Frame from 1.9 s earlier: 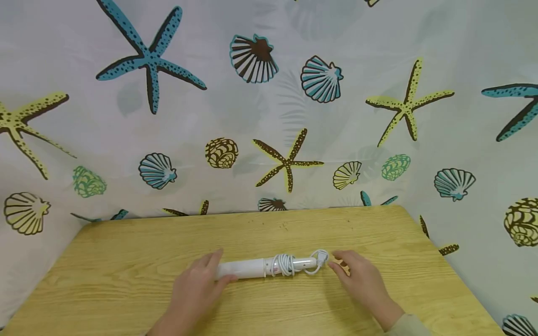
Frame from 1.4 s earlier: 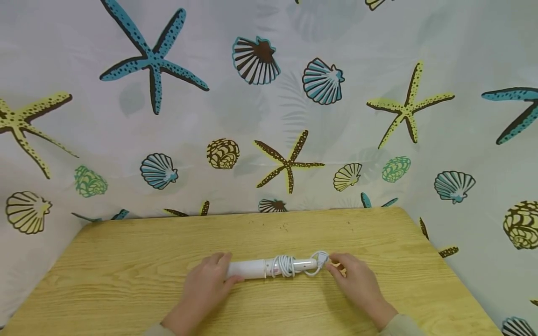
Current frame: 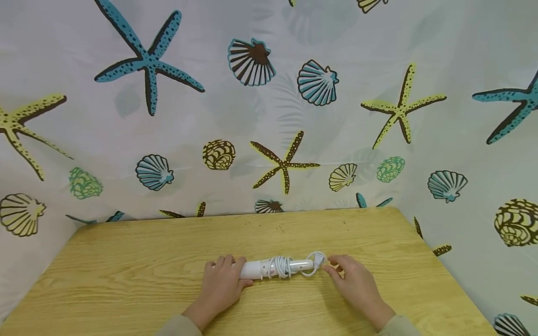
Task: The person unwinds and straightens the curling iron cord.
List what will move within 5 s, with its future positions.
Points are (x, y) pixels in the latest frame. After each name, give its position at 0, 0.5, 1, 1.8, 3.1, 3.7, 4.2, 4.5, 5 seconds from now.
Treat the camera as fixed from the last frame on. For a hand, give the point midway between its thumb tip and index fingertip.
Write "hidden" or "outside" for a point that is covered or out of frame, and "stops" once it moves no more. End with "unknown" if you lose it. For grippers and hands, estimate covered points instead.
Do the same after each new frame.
white curling iron with cord: (262, 269) (261, 266) (258, 255) (261, 254) stops
left hand: (238, 260) (235, 258) (232, 251) (234, 249) stops
right hand: (306, 254) (307, 253) (308, 251) (307, 243) (304, 243) (304, 245) (305, 248) (306, 250) (308, 252)

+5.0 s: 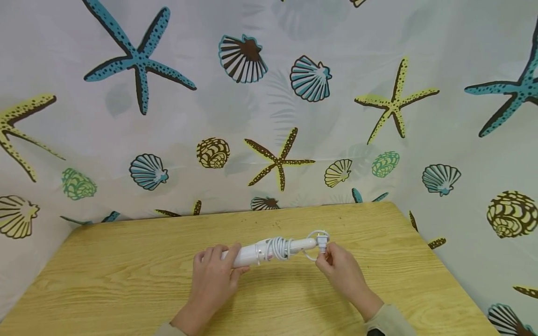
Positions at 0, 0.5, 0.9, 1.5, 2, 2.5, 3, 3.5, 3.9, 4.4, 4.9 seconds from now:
right hand: (303, 248) (302, 249) (300, 242) (300, 243) (302, 249) (303, 254) (306, 259) (306, 259) (307, 255) (306, 247) (307, 242)

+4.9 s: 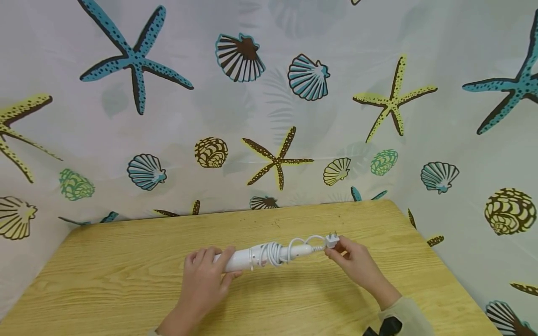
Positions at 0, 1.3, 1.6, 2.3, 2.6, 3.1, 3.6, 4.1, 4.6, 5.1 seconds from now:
white curling iron with cord: (256, 257) (252, 262) (250, 259) (249, 253) (248, 252) (247, 254) (247, 259) (248, 262) stops
left hand: (228, 251) (225, 255) (223, 254) (221, 250) (219, 249) (219, 252) (219, 256) (219, 259) stops
right hand: (306, 241) (308, 235) (309, 236) (307, 246) (304, 250) (304, 248) (307, 240) (312, 233) (318, 227) (325, 224)

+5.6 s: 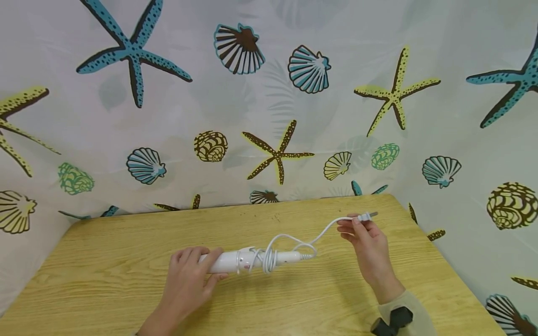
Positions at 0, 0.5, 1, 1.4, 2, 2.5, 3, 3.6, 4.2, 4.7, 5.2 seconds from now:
white curling iron with cord: (246, 259) (241, 257) (238, 252) (237, 250) (236, 247) (238, 249) (238, 249) (239, 249) (240, 248) (245, 250) (249, 253)
left hand: (217, 254) (212, 252) (210, 249) (208, 247) (207, 247) (209, 247) (210, 247) (211, 247) (212, 245) (217, 247) (220, 250)
right hand: (329, 214) (335, 213) (335, 219) (330, 225) (329, 226) (334, 226) (341, 225) (349, 224) (354, 228) (355, 230) (353, 236)

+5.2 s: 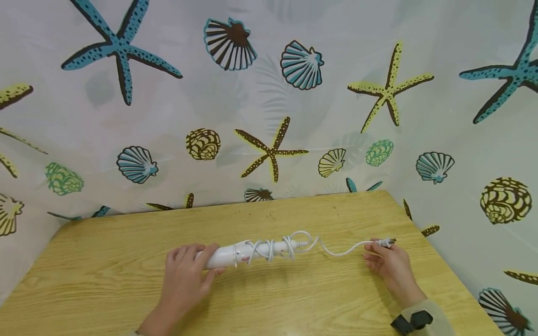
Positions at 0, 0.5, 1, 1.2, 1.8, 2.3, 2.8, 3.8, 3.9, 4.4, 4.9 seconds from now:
right hand: (347, 233) (346, 234) (348, 237) (348, 237) (343, 236) (330, 231) (317, 231) (295, 236) (295, 237) (292, 242) (293, 242)

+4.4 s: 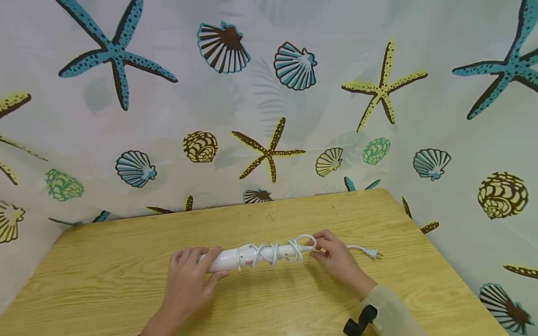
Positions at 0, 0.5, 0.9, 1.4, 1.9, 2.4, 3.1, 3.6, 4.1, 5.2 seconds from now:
right hand: (291, 242) (291, 242) (293, 237) (297, 234) (301, 232) (303, 236) (301, 241) (302, 241) (304, 236) (312, 226)

